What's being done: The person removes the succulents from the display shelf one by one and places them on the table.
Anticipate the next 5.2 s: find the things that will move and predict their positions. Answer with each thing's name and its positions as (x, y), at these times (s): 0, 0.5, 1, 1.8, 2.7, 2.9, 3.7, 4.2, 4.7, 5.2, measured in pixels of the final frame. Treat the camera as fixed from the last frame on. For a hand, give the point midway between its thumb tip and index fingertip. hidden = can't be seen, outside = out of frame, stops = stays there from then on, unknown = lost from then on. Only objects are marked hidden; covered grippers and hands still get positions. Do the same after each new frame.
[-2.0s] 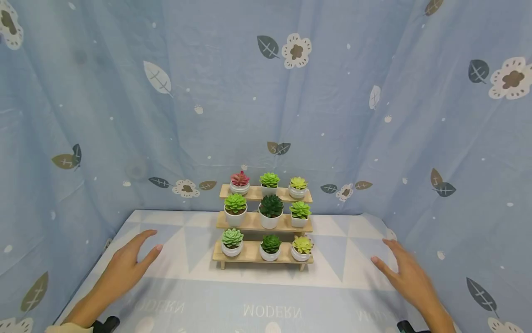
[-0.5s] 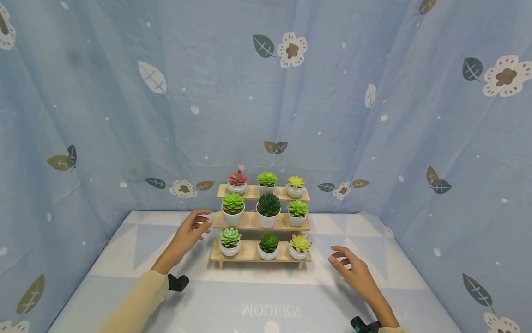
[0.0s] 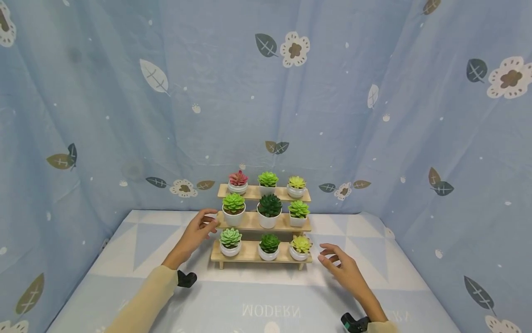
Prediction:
yellow-green succulent in round white pot: (300, 247) (300, 247) (300, 247) (301, 247) (301, 249) (304, 249) (320, 260) (333, 265) (344, 272) (352, 277)
right hand: (317, 251) (307, 247) (302, 246) (298, 246) (298, 247) (300, 246) (315, 257) (328, 262) (339, 269) (347, 274)

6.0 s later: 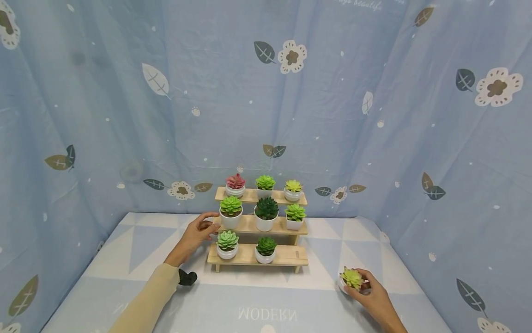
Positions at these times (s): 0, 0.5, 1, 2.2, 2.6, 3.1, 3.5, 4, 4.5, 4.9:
right hand: (346, 279) (346, 280) (350, 264) (321, 249) (309, 247) (292, 245) (277, 245) (266, 246) (262, 247) (260, 250)

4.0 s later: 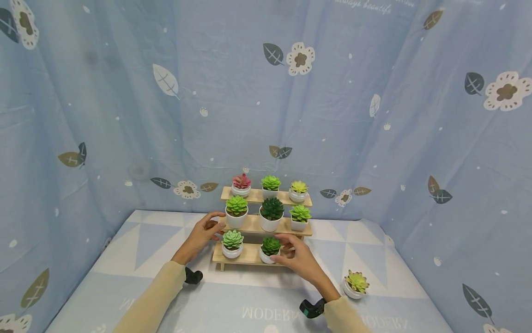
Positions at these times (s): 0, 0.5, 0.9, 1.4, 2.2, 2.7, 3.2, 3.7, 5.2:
dark green succulent in small round white pot: (270, 250) (271, 249) (270, 249) (273, 249) (288, 257) (300, 264) (309, 271) (316, 278) (321, 284)
right hand: (271, 246) (266, 247) (265, 249) (266, 248) (283, 254) (294, 261) (303, 269) (309, 277) (316, 282)

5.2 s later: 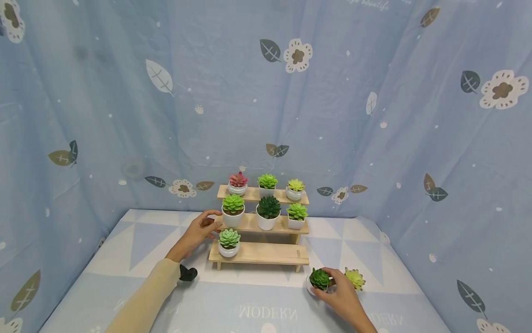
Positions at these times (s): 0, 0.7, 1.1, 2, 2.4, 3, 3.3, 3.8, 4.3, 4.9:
right hand: (313, 280) (312, 274) (311, 263) (281, 249) (265, 248) (244, 243) (238, 243) (230, 244) (226, 244) (224, 243)

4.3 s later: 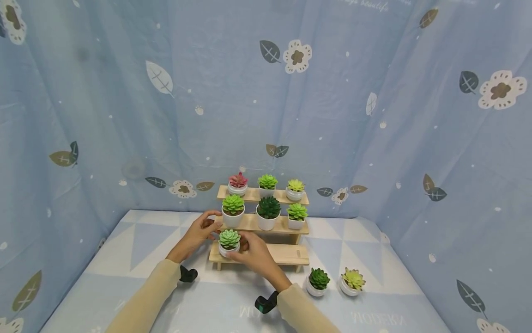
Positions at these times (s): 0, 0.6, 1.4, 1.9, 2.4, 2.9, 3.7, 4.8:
pale mint succulent in round white pot: (229, 243) (228, 244) (235, 245) (245, 248) (257, 256) (268, 264) (278, 273) (280, 278)
right hand: (226, 245) (224, 243) (230, 245) (240, 248) (253, 255) (264, 264) (273, 272) (274, 277)

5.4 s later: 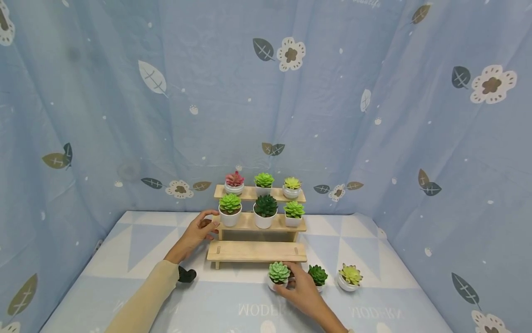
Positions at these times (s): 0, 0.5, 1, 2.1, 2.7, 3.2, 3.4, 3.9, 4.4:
right hand: (274, 275) (277, 268) (289, 243) (301, 218) (296, 216) (295, 214) (294, 213) (292, 214) (293, 218)

